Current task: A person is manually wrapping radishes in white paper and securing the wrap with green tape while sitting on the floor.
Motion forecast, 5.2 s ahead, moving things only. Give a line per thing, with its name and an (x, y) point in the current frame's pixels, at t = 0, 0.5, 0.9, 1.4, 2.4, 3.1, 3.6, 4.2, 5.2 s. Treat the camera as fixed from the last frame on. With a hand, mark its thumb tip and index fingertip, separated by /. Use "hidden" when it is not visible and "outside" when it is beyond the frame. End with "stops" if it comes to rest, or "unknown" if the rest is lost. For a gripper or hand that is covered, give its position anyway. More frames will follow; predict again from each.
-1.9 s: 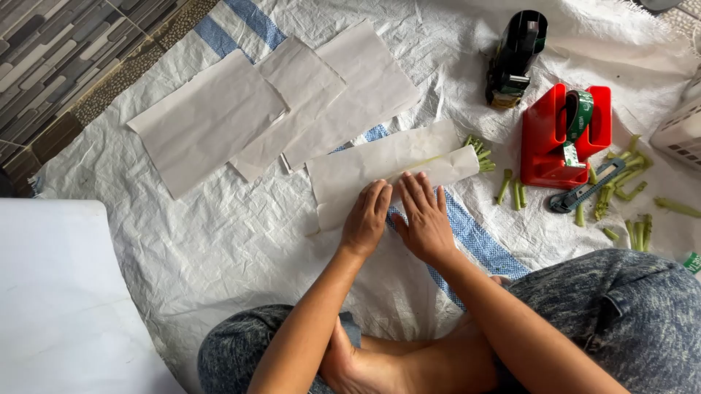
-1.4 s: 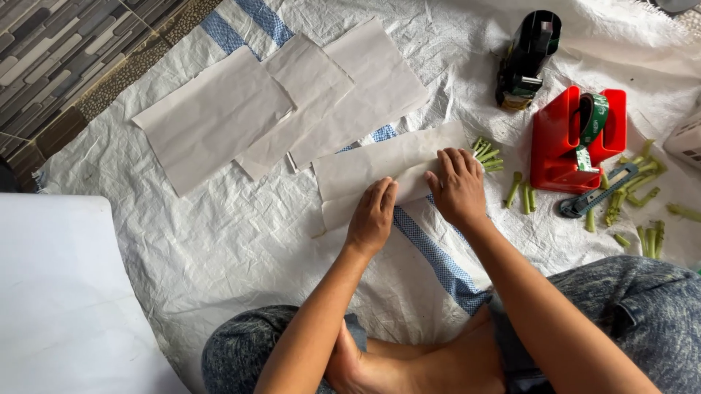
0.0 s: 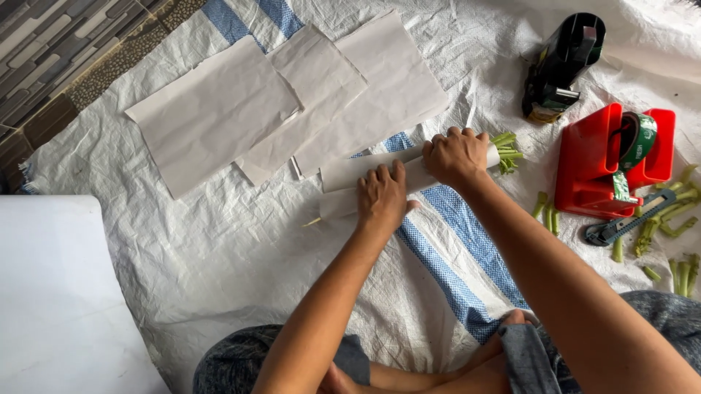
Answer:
radish bunch wrapped in white paper: (412, 175) (413, 169) (417, 175) (462, 200) (528, 171) (535, 172) (529, 201) (509, 234) (466, 202)
left hand: (414, 203)/(393, 162) (417, 196)/(394, 174) (430, 199)/(395, 186) (462, 209)/(454, 226) (432, 221)/(427, 204) (442, 247)/(418, 169) (455, 253)/(449, 206) (488, 288)/(473, 236) (460, 253)/(430, 202)
right hand: (425, 141)/(438, 151) (418, 175)/(439, 183) (438, 173)/(427, 181) (495, 163)/(450, 147) (504, 178)/(526, 157) (507, 182)/(523, 145) (565, 195)/(540, 154) (539, 205)/(527, 196) (440, 203)/(457, 172)

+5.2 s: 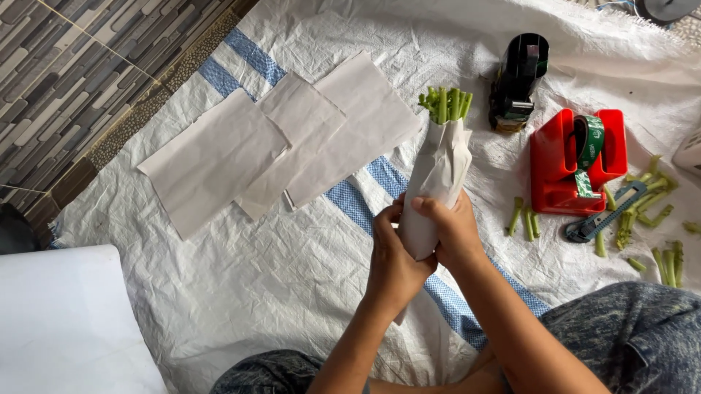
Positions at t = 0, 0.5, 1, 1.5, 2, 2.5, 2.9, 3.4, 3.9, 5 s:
radish bunch wrapped in white paper: (432, 202) (444, 201) (448, 201) (410, 194) (428, 241) (360, 296) (379, 280) (406, 344) (485, 308) (641, 188)
left hand: (435, 250)/(400, 206) (439, 277)/(430, 231) (452, 272)/(433, 240) (428, 253)/(394, 233) (366, 233)/(358, 226) (331, 270)/(369, 238) (398, 274)/(356, 211) (366, 283)/(371, 255) (432, 208)/(431, 211) (598, 206)/(598, 208)
right hand: (405, 204)/(420, 177) (441, 200)/(428, 182) (452, 206)/(434, 178) (358, 251)/(413, 191) (453, 256)/(393, 226) (385, 349)/(347, 328) (377, 351)/(377, 306) outside/(413, 358) (489, 362)/(471, 322) (637, 210)/(621, 198)

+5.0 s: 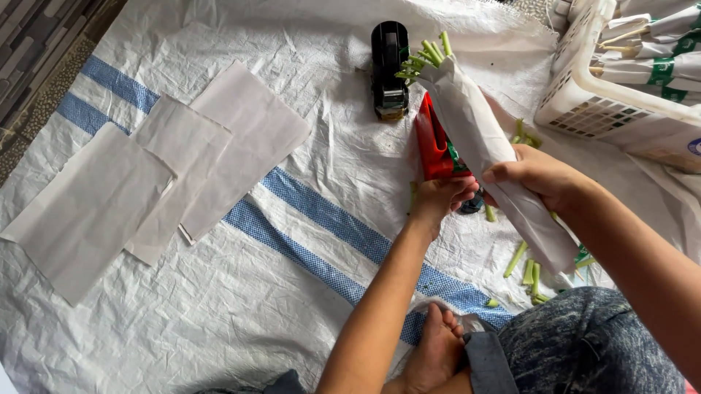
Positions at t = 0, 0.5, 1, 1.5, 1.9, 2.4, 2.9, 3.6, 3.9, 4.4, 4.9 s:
radish bunch wrapped in white paper: (493, 159) (539, 231) (566, 244) (627, 257) (533, 239) (522, 221) (521, 224) (536, 245) (545, 264) (542, 261) (548, 309)
strip of green printed tape: (456, 162) (479, 211) (482, 203) (463, 180) (457, 201) (450, 200) (449, 198) (458, 218) (464, 236) (459, 234) (452, 286)
left hand: (468, 180)/(470, 182) (474, 221)/(484, 225) (493, 240)/(494, 239) (459, 216)/(458, 205) (453, 236)/(453, 226) (450, 249)/(448, 238) (443, 237)/(435, 213) (479, 271)/(479, 275) (460, 202)/(455, 200) (459, 180)/(464, 191) (461, 263)/(469, 227)
right hand: (492, 179)/(483, 170) (551, 261)/(525, 246) (575, 272)/(528, 251) (656, 306)/(628, 260) (550, 262)/(521, 248) (548, 245)/(521, 236) (549, 248)/(522, 243) (568, 270)/(533, 258) (572, 289)/(535, 270) (567, 286)/(534, 267) (584, 339)/(539, 290)

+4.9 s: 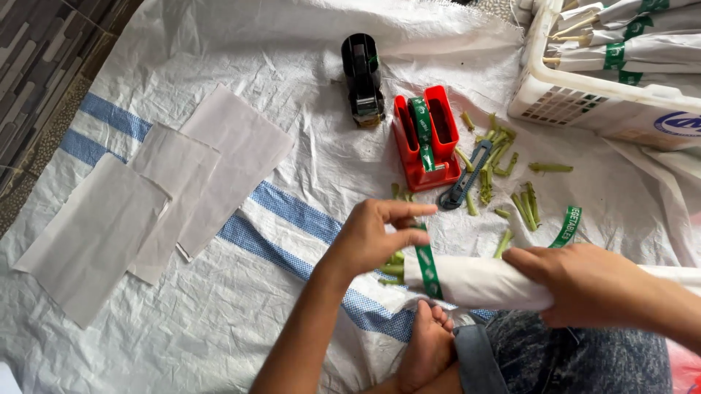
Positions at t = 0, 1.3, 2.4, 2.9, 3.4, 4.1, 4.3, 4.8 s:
radish bunch wrapped in white paper: (520, 285) outside (473, 283) (405, 271) (444, 280) (442, 267) (437, 266) (412, 289)
strip of green printed tape: (427, 268) outside (363, 320) outside outside (419, 363) (422, 374) outside
left hand: (428, 243)/(434, 210) outside/(433, 380) outside/(449, 389) (412, 358)/(395, 281) (465, 347)/(439, 287) (542, 300)/(528, 245) (489, 259)/(469, 197) (409, 192)/(417, 204)
right hand: (555, 309)/(511, 267) (569, 374)/(530, 346) (479, 291)/(436, 265) (438, 342)/(409, 291) (476, 304)/(425, 253) (461, 288)/(451, 279) (438, 316)/(448, 277) (422, 320)/(405, 262)

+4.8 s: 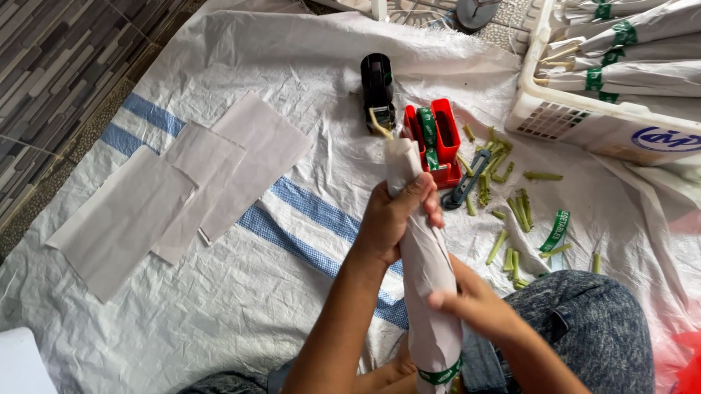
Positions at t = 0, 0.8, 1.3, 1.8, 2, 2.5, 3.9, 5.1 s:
radish bunch wrapped in white paper: (424, 268) (475, 194) (470, 183) (503, 214) (518, 240) (538, 247) (497, 202) (498, 210)
strip of green printed tape: (439, 373) (472, 265) (496, 234) (545, 289) (567, 326) (593, 333) (571, 215) (576, 225)
strip of green printed tape: hidden hidden (435, 167) (450, 183) (456, 195) (460, 197) (431, 193) (434, 189)
left hand: (426, 178)/(432, 191) (412, 164)/(425, 159) (440, 190)/(447, 180) (431, 185)/(444, 182) (437, 188)/(453, 194) (467, 226)/(471, 223) (435, 233)/(436, 230) (442, 198)/(437, 190)
right hand: (432, 297)/(417, 250) (457, 174)/(460, 179) (450, 160)/(455, 168) (484, 190)/(479, 203) (507, 217)/(496, 230) (522, 230)/(509, 238) (496, 219)/(479, 202) (500, 225)/(484, 219)

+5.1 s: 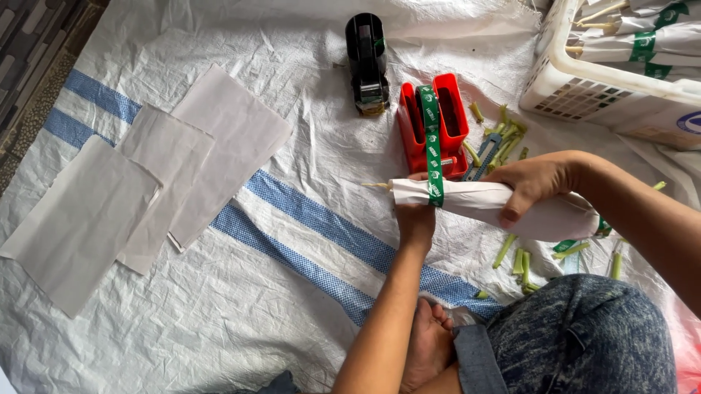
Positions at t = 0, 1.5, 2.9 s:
radish bunch wrapped in white paper: (509, 206) (539, 240) outside
strip of green printed tape: (602, 227) (630, 236) outside
strip of green printed tape: (435, 181) (431, 244) outside
left hand: (444, 192)/(438, 182) (435, 237)/(434, 217) outside
right hand: (512, 225)/(491, 214) (511, 268)/(495, 236) outside/(507, 388)

